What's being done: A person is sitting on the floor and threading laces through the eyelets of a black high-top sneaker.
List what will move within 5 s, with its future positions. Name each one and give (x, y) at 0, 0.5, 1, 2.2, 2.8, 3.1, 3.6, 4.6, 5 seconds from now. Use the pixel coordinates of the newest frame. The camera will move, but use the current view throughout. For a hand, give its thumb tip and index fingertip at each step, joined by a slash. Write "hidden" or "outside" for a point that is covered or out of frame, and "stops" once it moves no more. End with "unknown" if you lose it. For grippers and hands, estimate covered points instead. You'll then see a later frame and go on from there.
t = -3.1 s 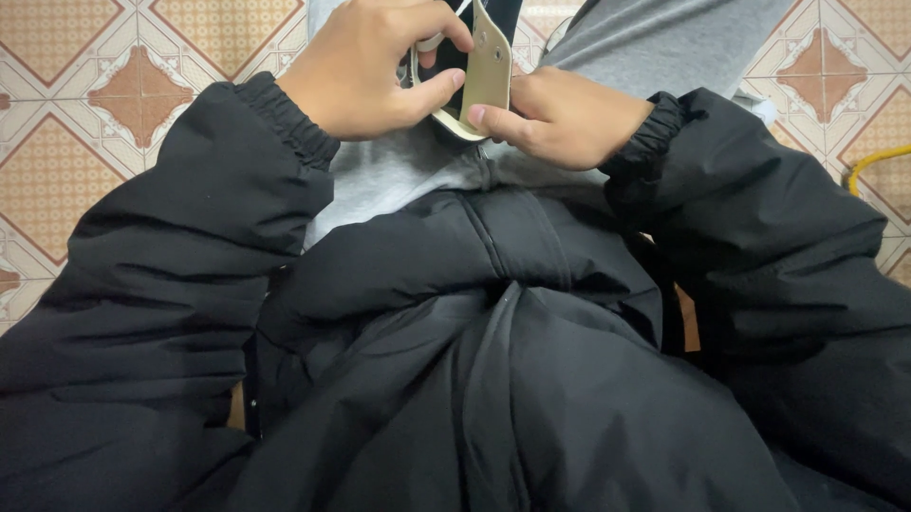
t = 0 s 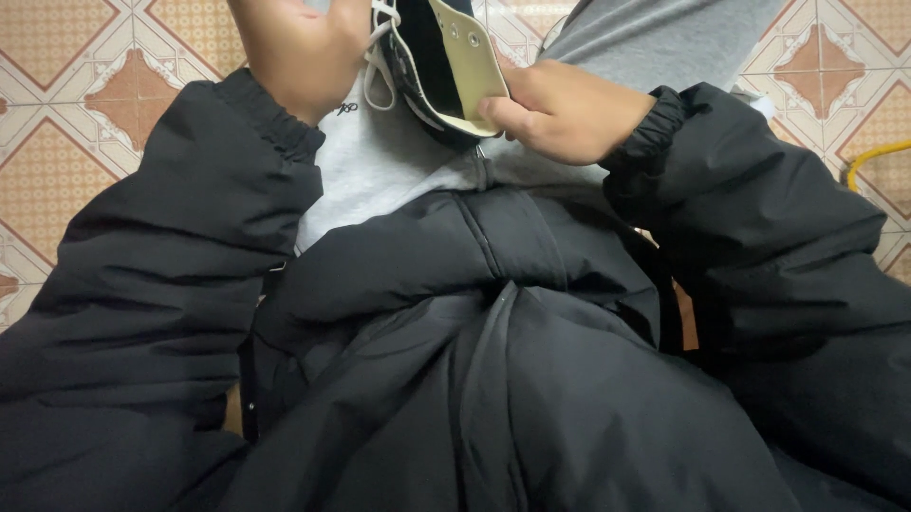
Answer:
white shoelace: hidden hidden (392, 20) (411, 28) stops
right hand: (494, 103)/(503, 114) (486, 109)/(518, 119) (490, 114)/(527, 124) (489, 108)/(528, 120) (489, 108)/(522, 117) (487, 107)/(521, 119) (488, 107)/(520, 119) (487, 106)/(513, 116) (485, 106)/(502, 109)

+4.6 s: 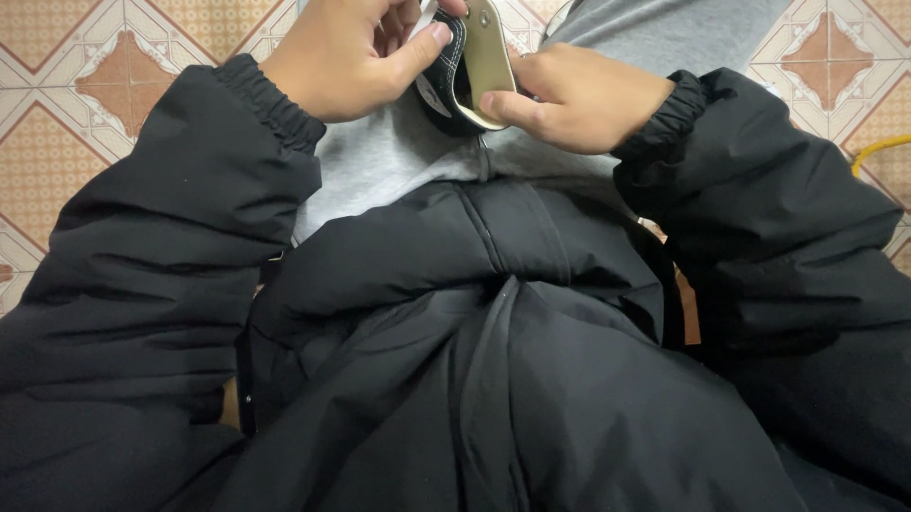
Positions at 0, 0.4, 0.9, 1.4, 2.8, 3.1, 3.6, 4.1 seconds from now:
left hand: (435, 33)/(450, 15) (436, 33)/(450, 14) (436, 36)/(449, 15) (434, 35)/(447, 14) (429, 34)/(395, 40) (427, 37)/(399, 33) (425, 37)/(393, 40) (426, 39)/(392, 43)

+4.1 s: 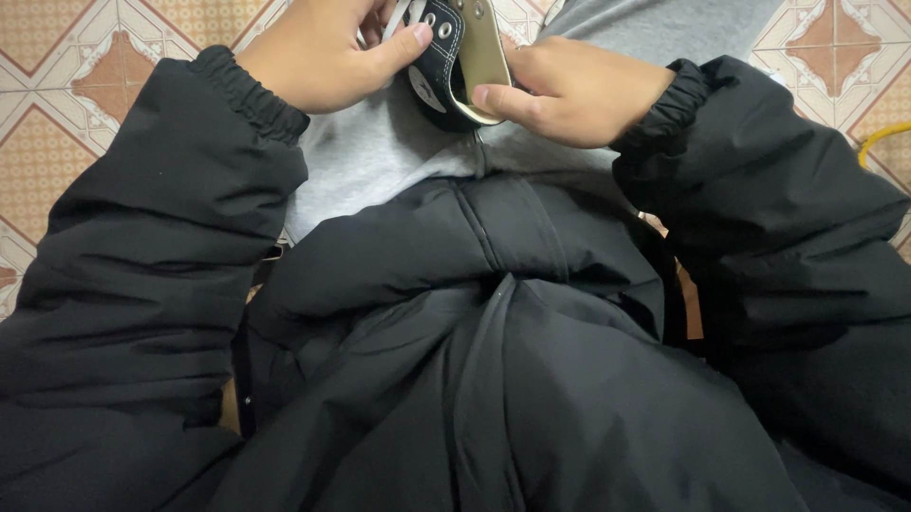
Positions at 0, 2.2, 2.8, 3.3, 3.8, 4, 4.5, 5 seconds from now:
white shoelace: (401, 17) hidden (429, 32) (448, 34) (461, 20) (459, 20) (453, 22) (452, 23)
right hand: (490, 90)/(507, 93) (507, 94)/outside (489, 93)/(460, 15) (482, 77)/(467, 11) (468, 90)/(474, 29) (469, 87)/(460, 29) (463, 92)/(453, 39) (449, 118)/(448, 21)

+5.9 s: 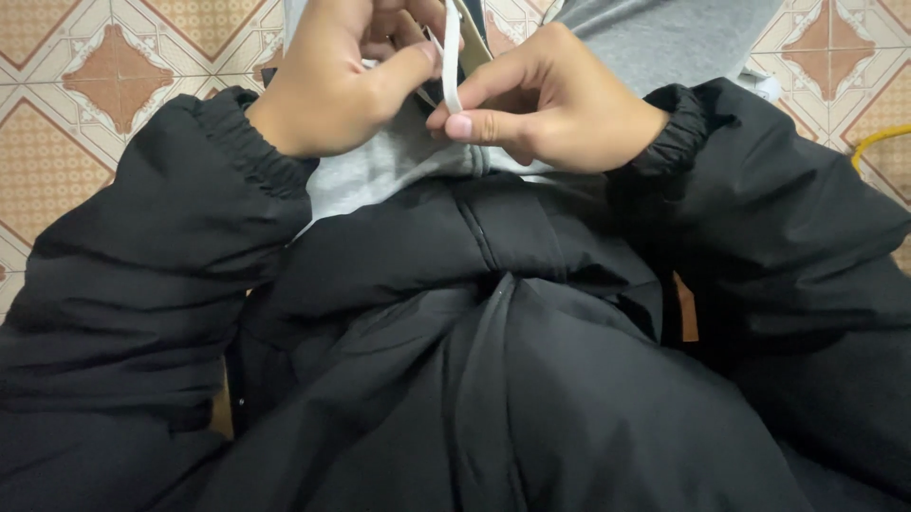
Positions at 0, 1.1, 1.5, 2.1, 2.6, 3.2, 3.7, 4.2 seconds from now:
black high-top sneaker: (458, 51) (433, 28) stops
white shoelace: (451, 60) (459, 21) (466, 22) (513, 107) (519, 96) (509, 99) (497, 120) (494, 124)
left hand: (424, 56)/(440, 19) (430, 17)/(418, 9) (473, 74)/(455, 66) (526, 213)/(517, 202) (466, 74)/(480, 91) (481, 98)/(488, 87) (484, 117)/(487, 111) (480, 118)/(482, 115)
right hand: (454, 134)/(444, 131) (509, 98)/(461, 38) (466, 101)/(434, 34) (475, 121)/(466, 108) (481, 127)/(468, 122) (477, 132)/(470, 125) (466, 148)/(476, 139) (469, 153)/(469, 136)

